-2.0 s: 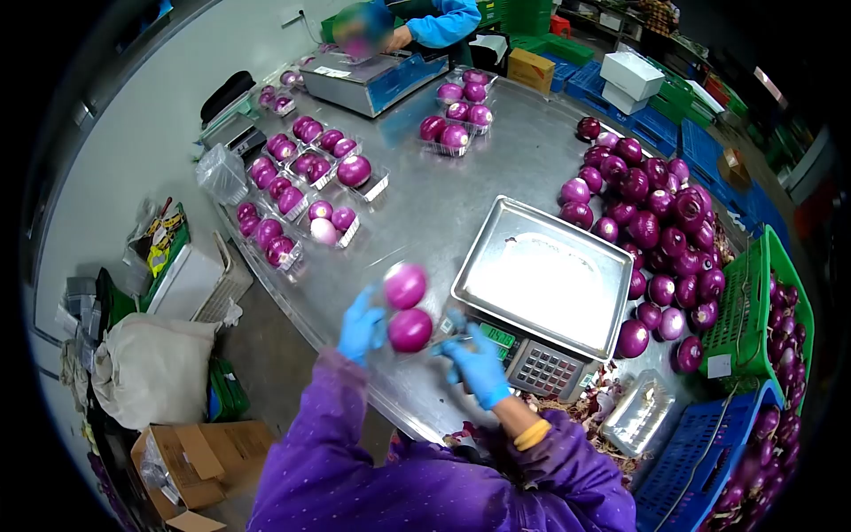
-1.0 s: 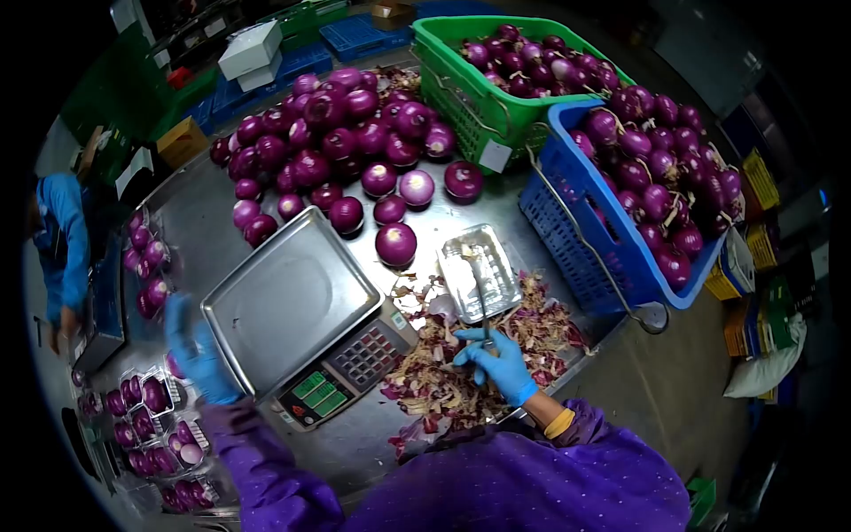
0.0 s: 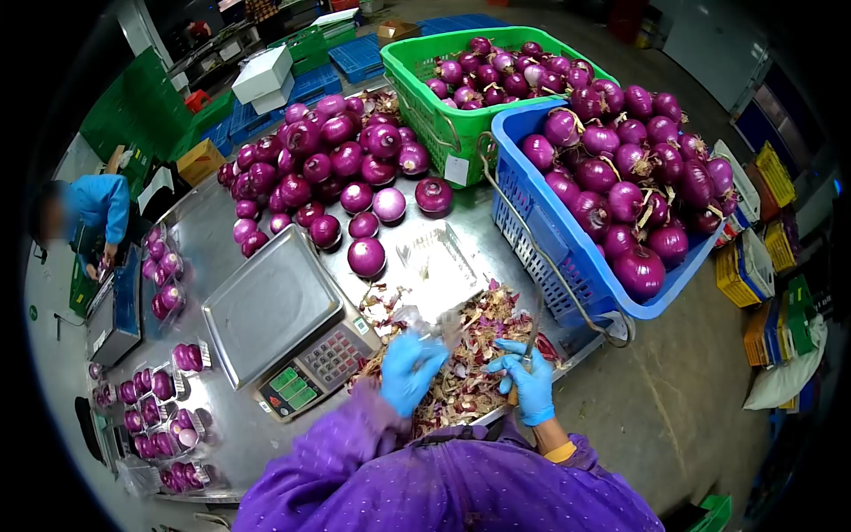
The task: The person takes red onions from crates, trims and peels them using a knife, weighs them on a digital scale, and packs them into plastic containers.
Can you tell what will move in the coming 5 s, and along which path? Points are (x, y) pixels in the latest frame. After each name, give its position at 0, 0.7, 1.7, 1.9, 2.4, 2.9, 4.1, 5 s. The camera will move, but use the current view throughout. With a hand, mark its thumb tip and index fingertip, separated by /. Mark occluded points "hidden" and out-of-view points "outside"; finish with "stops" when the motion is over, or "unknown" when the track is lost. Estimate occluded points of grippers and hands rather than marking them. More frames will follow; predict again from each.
knife with wooden handle: (529, 348) (492, 363) (530, 368) (528, 373) (486, 353) (477, 391) (481, 386) (405, 398)
clear plastic container: (428, 332) (262, 308) (258, 317) stops
large red onion: (640, 271) (640, 271) (660, 252) (597, 243) (450, 352) (452, 403) (396, 393) (382, 403)
left hand: (445, 356)/(440, 359) (268, 310)/(249, 294) (647, 282)/(679, 222) (611, 286)/(596, 194) (439, 344)/(449, 322) (442, 395)/(449, 378) (418, 419)/(384, 362) (394, 422)/(359, 372)
right hand: (508, 358)/(502, 345) (484, 365)/(477, 352) (519, 368)/(512, 358) (520, 374)/(516, 362) (503, 373)/(499, 355) (486, 405)/(491, 395) (467, 391)/(462, 373) (429, 406)/(428, 394)

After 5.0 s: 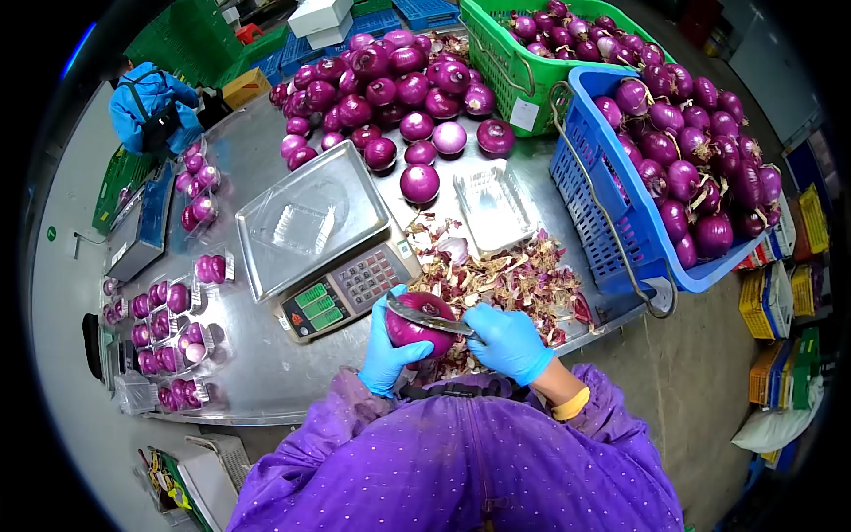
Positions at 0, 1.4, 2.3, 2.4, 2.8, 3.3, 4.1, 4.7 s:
knife with wooden handle: (445, 325) (504, 337) (501, 341) (495, 339) (494, 340) (494, 335) (443, 336) (429, 337)
clear plastic container: (298, 229) (298, 229) (298, 229) (298, 229) (299, 224) (285, 229) (224, 297) (203, 263)
large red onion: (420, 326) (385, 333) (273, 226) (273, 226) (278, 218) (267, 223) (217, 293) (201, 257)
left hand: (432, 347)/(401, 291) (350, 309)/(388, 300) (208, 238)/(176, 216) (206, 249)/(175, 228) (302, 228)/(275, 196) (292, 236)/(257, 200) (231, 292)/(200, 291) (210, 250)/(184, 257)
right hand: (469, 337)/(471, 324) (492, 339)/(491, 334) (485, 347)/(483, 344) (480, 344)/(479, 341) (479, 345)/(477, 341) (479, 336)/(479, 337) (430, 343)/(429, 341) (415, 345)/(417, 343)

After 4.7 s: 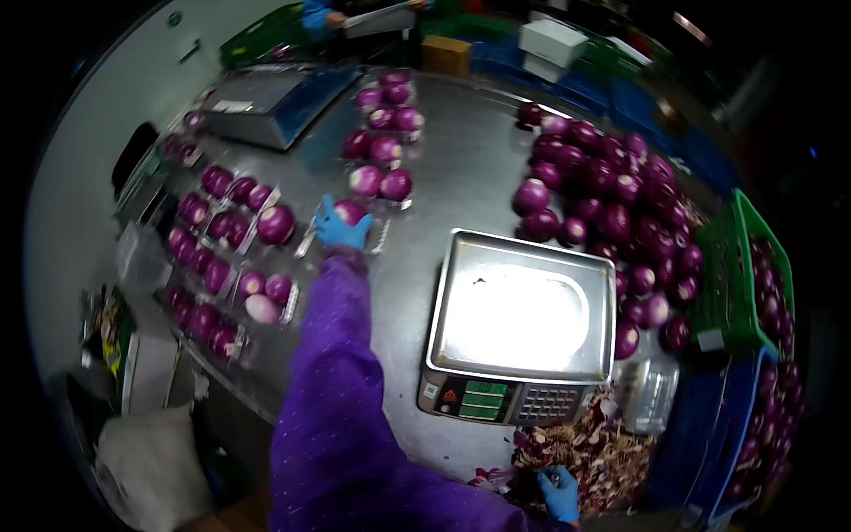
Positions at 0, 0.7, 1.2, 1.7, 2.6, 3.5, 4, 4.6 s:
knife with wooden handle: (555, 477) (637, 484) (629, 499) (623, 494) (627, 518) (693, 485) (681, 480) (637, 491)
clear plastic container: (351, 229) (364, 249) stops
large red onion: (348, 215) (360, 242) stops
clear plastic container: (650, 396) (650, 396) (651, 396) (574, 328) (544, 323) stops
large red onion: hidden (768, 468) (768, 468) (768, 468) (772, 473) (658, 472) (632, 493) (633, 490)
left hand: (368, 220)/(327, 197) (641, 446)/(658, 419) (646, 436)/(644, 429) (602, 359)/(607, 334) unknown
right hand: (539, 477)/(539, 475) (622, 484)/(620, 478) (629, 492)/(624, 488) (623, 490)/(620, 484) (628, 515)/(627, 509) (679, 499)/(696, 465) (666, 487)/(662, 483) (631, 502)/(636, 496)

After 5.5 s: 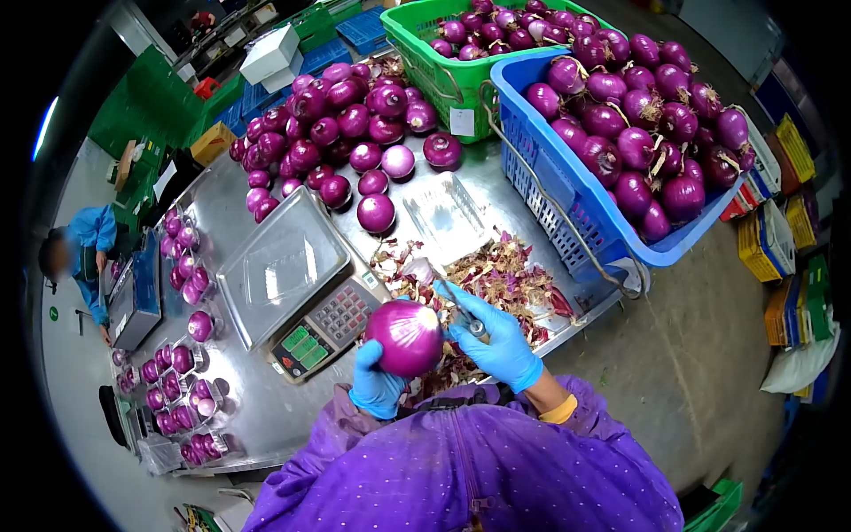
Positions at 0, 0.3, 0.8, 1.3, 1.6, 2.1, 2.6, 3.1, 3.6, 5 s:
knife with wooden handle: (461, 310) (443, 313) (459, 304) (475, 325) (415, 329) (440, 337) (494, 353) (476, 338) stops
large red onion: (404, 338) (413, 343) (426, 335) (397, 329) (390, 328) (386, 337) (260, 258) (275, 265) stops
left hand: (377, 345)/(400, 305) (372, 324)/(427, 318) (445, 369)/(403, 294) (415, 364)/(370, 297) (414, 363)/(362, 296) (404, 369)/(358, 307) (275, 281)/(249, 231) (203, 287)/(171, 262) (247, 289)/(222, 258) (242, 231)/(227, 195)
right hand: (452, 328)/(446, 287) (452, 335)/(442, 318) (446, 331)/(437, 305) (457, 329)/(460, 314) (437, 346)/(437, 335) (454, 353)/(454, 344) (485, 362)/(484, 357) (470, 358)/(468, 354) (460, 358)/(456, 354) (464, 350)/(460, 349)

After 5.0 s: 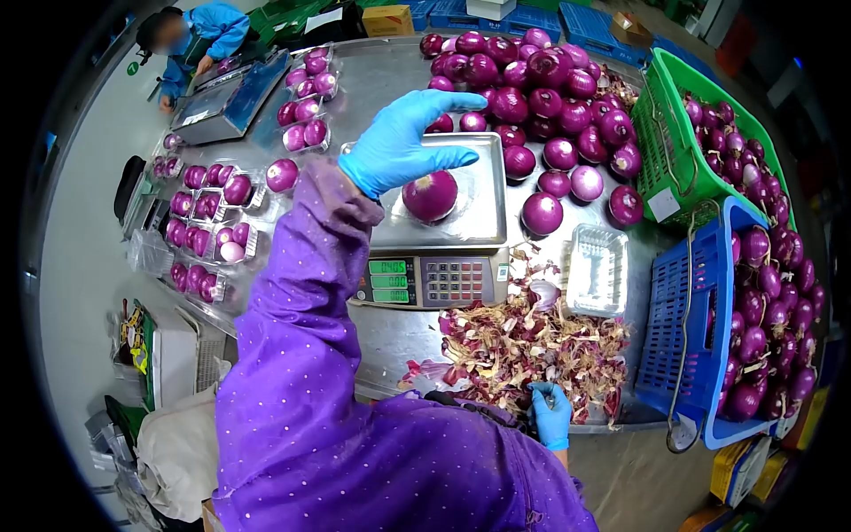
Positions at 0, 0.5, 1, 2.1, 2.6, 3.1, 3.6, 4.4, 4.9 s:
knife with wooden handle: (548, 392) (560, 384) (573, 377) (502, 204) (484, 180) (471, 171) (482, 192) (305, 279) (392, 284)
clear plastic container: (429, 202) (429, 202) (429, 202) (429, 202) (426, 196) (428, 193) (424, 190) (279, 291) (284, 210)
large red onion: (429, 194) (429, 194) (429, 194) (428, 187) (403, 179) (400, 175) (394, 175) (262, 288) (262, 206)
peeled red onion: (541, 213) (556, 207) (581, 197) (457, 198) (439, 188) (442, 189) (438, 190) (281, 285) (288, 204)
left hand: (473, 160)/(479, 105) (553, 231)/(565, 208) (583, 231)/(582, 172) (438, 216)/(435, 160) (406, 195)/(396, 150) (412, 197)/(395, 152) (411, 195)/(387, 154) (273, 299)/(244, 278) (302, 225)/(267, 195)
right hand: (534, 393)/(531, 388) (549, 379)/(545, 374) (560, 370)/(557, 366) (473, 199)/(484, 183) (446, 183)/(471, 173) (435, 202)/(473, 169) (448, 188)/(479, 181) (284, 287)/(303, 268) (374, 309)/(373, 309)

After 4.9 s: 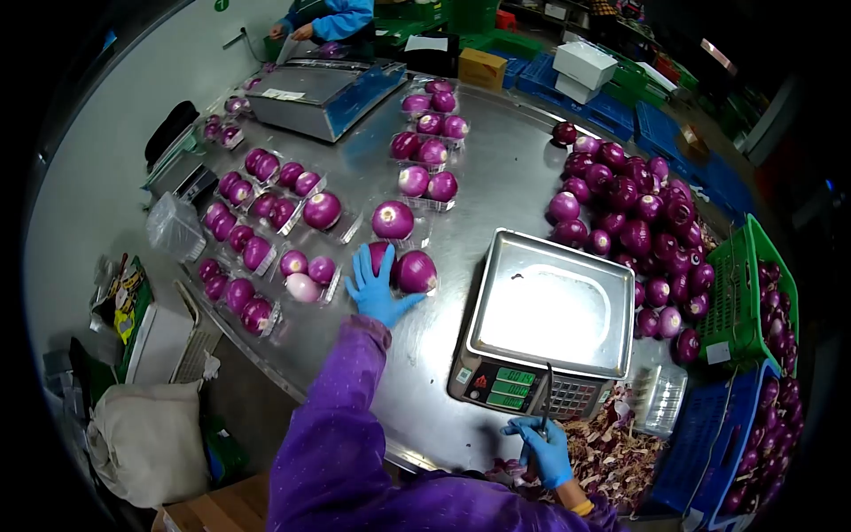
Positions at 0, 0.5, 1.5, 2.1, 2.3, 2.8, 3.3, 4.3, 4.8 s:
knife with wooden handle: (547, 407) (592, 436) (648, 493) (634, 502) (631, 504) (637, 515) (693, 468) (683, 477) (687, 490)
clear plastic container: (400, 271) (407, 255) (498, 333) stops
large red onion: (379, 259) (386, 238) (495, 340) stops
peeled red onion: (415, 271) (419, 259) (514, 337) stops
clear plastic container: (658, 399) (658, 399) (672, 408) (603, 328) stops
large red onion: hidden hidden (771, 468) (771, 468) (770, 472) (761, 465) (695, 464) (687, 476) (679, 480)
left hand: (422, 299)/(388, 249) (419, 269)/(409, 224) (677, 439)/(674, 434) (763, 457)/(784, 434) unknown
right hand: (525, 428)/(516, 425) (577, 441)/(575, 430) (650, 488)/(645, 481) (635, 500)/(628, 497) (631, 504)/(629, 497) (638, 513)/(636, 505) (684, 485)/(691, 475) (674, 493)/(678, 485) (685, 496)/(676, 482)

